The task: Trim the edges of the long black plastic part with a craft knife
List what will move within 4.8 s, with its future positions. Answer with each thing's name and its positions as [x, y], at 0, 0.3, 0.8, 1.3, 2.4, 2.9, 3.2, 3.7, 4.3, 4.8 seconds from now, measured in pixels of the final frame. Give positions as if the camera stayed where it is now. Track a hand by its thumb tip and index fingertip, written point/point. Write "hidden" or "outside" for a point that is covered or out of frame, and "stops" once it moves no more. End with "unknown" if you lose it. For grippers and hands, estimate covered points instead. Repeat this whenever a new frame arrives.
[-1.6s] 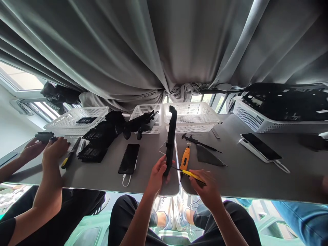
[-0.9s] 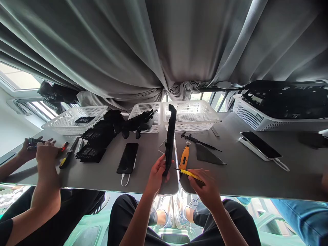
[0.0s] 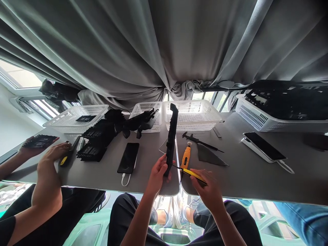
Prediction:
long black plastic part: [172, 139] [171, 140] [172, 140] [173, 140] [173, 145] [171, 150] [171, 151] stops
left hand: [168, 162]/[168, 154] [167, 162]/[168, 154] [169, 164]/[169, 155] [168, 164]/[169, 156] [173, 174]/[172, 159] [171, 166]/[170, 162] [172, 164]/[170, 162] [174, 166]/[171, 162] stops

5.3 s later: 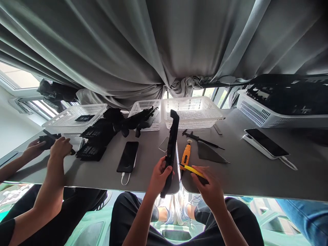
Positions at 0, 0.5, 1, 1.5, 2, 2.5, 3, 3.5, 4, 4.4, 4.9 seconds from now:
long black plastic part: [171, 151] [172, 152] [171, 153] [171, 154] [172, 154] [173, 154] [173, 154] [172, 157] [172, 158] [170, 158] [169, 162]

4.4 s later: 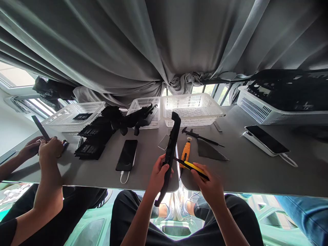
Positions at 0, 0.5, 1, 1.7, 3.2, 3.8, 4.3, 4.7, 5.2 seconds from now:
long black plastic part: [170, 156] [168, 160] [169, 164] [167, 165] [177, 176] [177, 178] [168, 178] stops
yellow and black craft knife: [193, 167] [192, 167] [194, 166] [192, 167] [193, 177] [192, 172] stops
left hand: [170, 163]/[170, 156] [167, 161]/[169, 154] [168, 169]/[169, 157] [170, 163]/[167, 154] [175, 165]/[166, 168] [173, 164]/[166, 163] [169, 163]/[166, 157] stops
right hand: [193, 171]/[193, 165] [192, 170]/[192, 165] [194, 170]/[193, 165] [192, 171]/[192, 165] [190, 176]/[192, 178] [192, 173]/[193, 175] stops

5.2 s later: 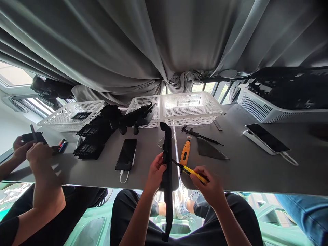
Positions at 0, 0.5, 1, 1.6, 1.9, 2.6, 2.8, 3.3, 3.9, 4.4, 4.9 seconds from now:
long black plastic part: [168, 176] [166, 176] [167, 180] [166, 184] [166, 185] [167, 186] [167, 186] [167, 186] [167, 186] [165, 188] [165, 189]
left hand: [169, 164]/[167, 154] [170, 162]/[168, 155] [172, 163]/[170, 156] [175, 164]/[173, 157] [175, 165]/[174, 158] [176, 167]/[176, 158] [176, 168]/[177, 159] [176, 168]/[176, 158] [177, 168]/[177, 158] [174, 163]/[171, 160] [175, 164]/[173, 160]

